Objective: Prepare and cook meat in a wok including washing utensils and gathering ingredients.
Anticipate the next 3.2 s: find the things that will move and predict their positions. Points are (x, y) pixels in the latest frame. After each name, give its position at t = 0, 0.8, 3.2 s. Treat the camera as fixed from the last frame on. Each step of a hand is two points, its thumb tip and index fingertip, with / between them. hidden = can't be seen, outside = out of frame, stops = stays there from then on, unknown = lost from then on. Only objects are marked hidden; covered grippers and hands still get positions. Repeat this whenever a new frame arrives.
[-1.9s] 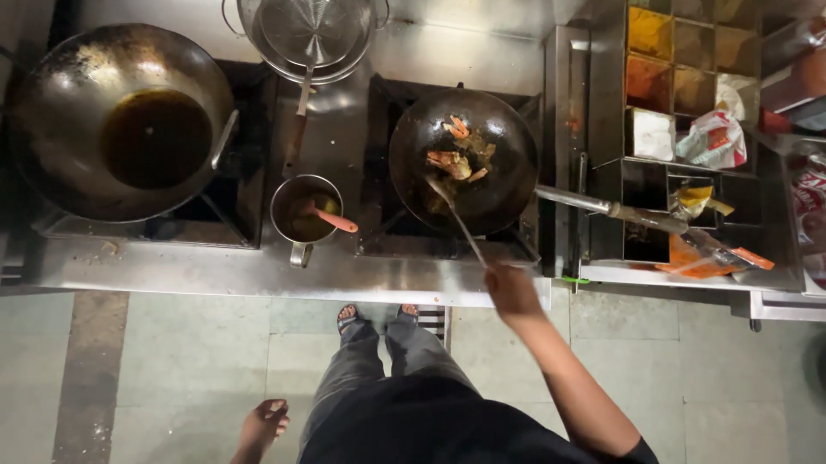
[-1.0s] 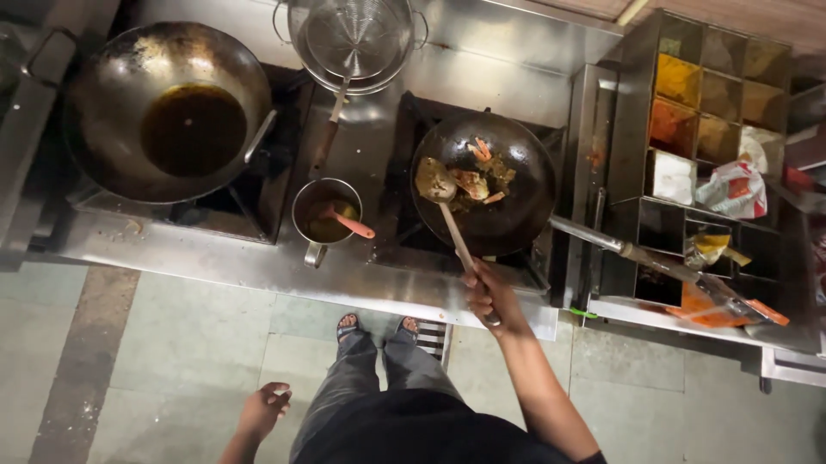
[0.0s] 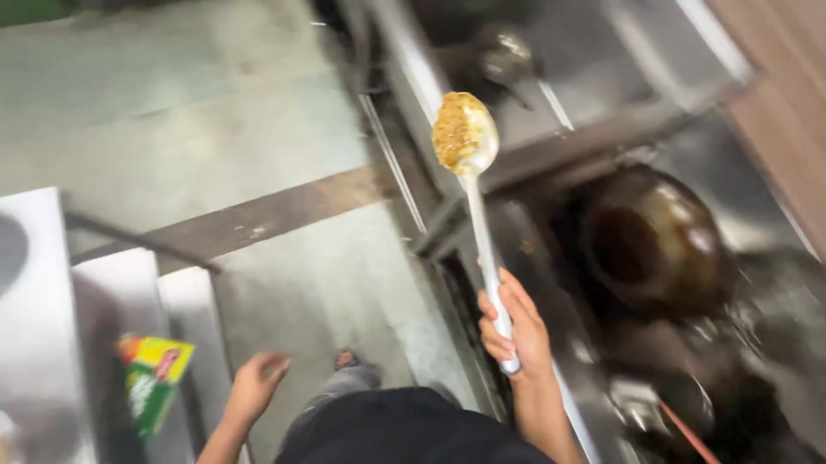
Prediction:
long steel cooking spoon: (479, 222) outside (91, 165)
left hand: (288, 367)/(286, 359) outside (232, 57)/(243, 58)
right hand: (507, 291)/(485, 267) outside (48, 126)/(89, 148)

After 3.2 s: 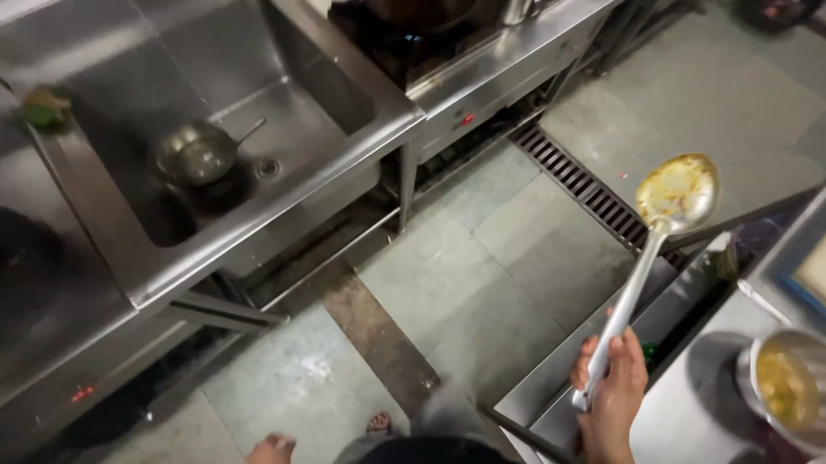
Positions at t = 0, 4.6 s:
long steel cooking spoon: (640, 271) (564, 7)
left hand: (297, 443)/(288, 435) outside
right hand: (619, 339)/(607, 314) (558, 22)/(555, 18)

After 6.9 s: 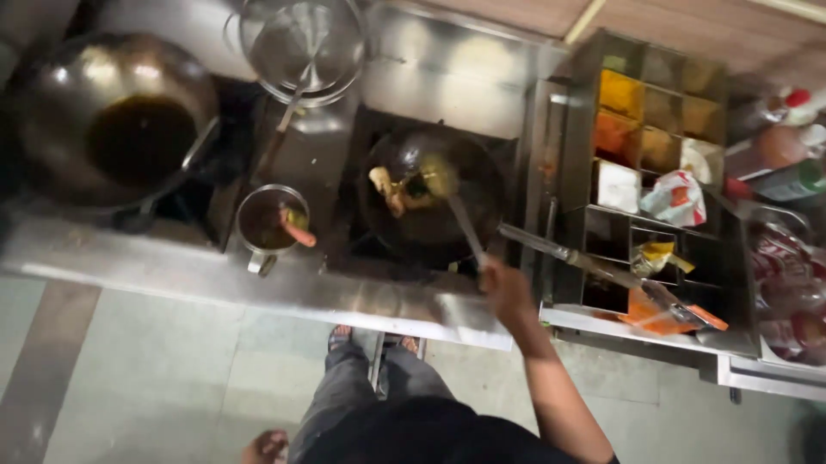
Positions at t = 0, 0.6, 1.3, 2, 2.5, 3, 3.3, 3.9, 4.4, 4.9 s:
long steel cooking spoon: (462, 219) (435, 222) (453, 238) (453, 225) (430, 253) (453, 225) (465, 243) (452, 219) (453, 200) (454, 220)
meat pieces: (395, 192) (415, 182) (409, 178) (407, 203) (396, 219) (422, 201) (405, 201) (418, 190) (422, 182) (422, 184)
left hand: (287, 426)/(288, 423) (264, 450)/(267, 446) (259, 439)/(264, 435) (258, 440)/(260, 438) (254, 431)/(256, 426) (267, 419)/(268, 417) (267, 419)/(268, 414) (265, 428)/(268, 424) stops
right hand: (486, 268)/(484, 267) (456, 267)/(451, 247) (465, 284)/(459, 266) (481, 267)/(478, 254) (468, 302)/(464, 295) (478, 261)/(477, 261) (485, 270)/(479, 272) (467, 273)/(463, 251) (465, 250)/(463, 230) (475, 252)/(472, 241)

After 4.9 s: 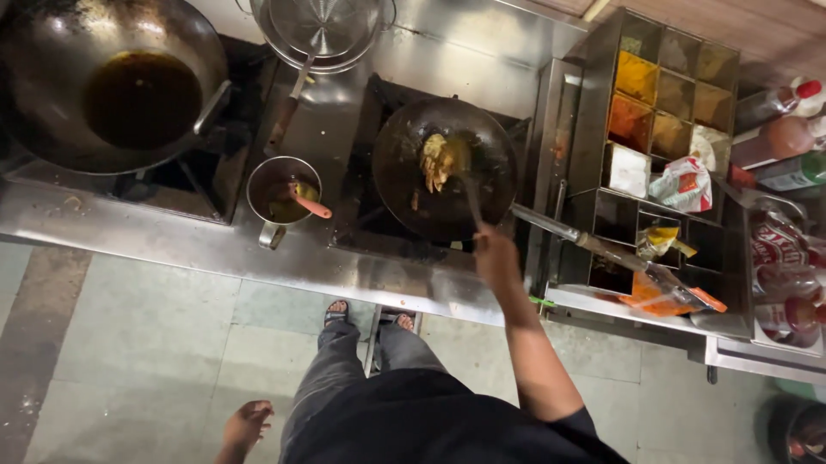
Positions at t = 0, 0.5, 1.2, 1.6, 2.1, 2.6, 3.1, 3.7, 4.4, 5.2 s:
long steel cooking spoon: (471, 200) (438, 201) (481, 189) (454, 227) (476, 236) (503, 225) (438, 227) (456, 190) (444, 220) (445, 190)
meat pieces: (436, 162) (401, 137) (444, 163) (443, 169) (418, 168) (421, 195) (406, 194) (421, 167) (418, 162) (416, 172)
left hand: (271, 403)/(275, 401) (271, 405)/(274, 403) (263, 404)/(264, 401) (266, 397)/(267, 394) (269, 395)/(270, 392) (281, 387)/(281, 383) (277, 389)/(279, 386) (274, 384)/(275, 383) (264, 380)/(266, 378) (226, 369)/(229, 366)
right hand: (491, 232)/(488, 222) (456, 232)/(443, 230) (494, 236)/(494, 215) (478, 271)/(473, 253) (492, 277)/(494, 272) (516, 258)/(516, 259) (477, 284)/(471, 267) (475, 233)/(472, 224) (459, 265)/(456, 246) (457, 232)/(458, 218)

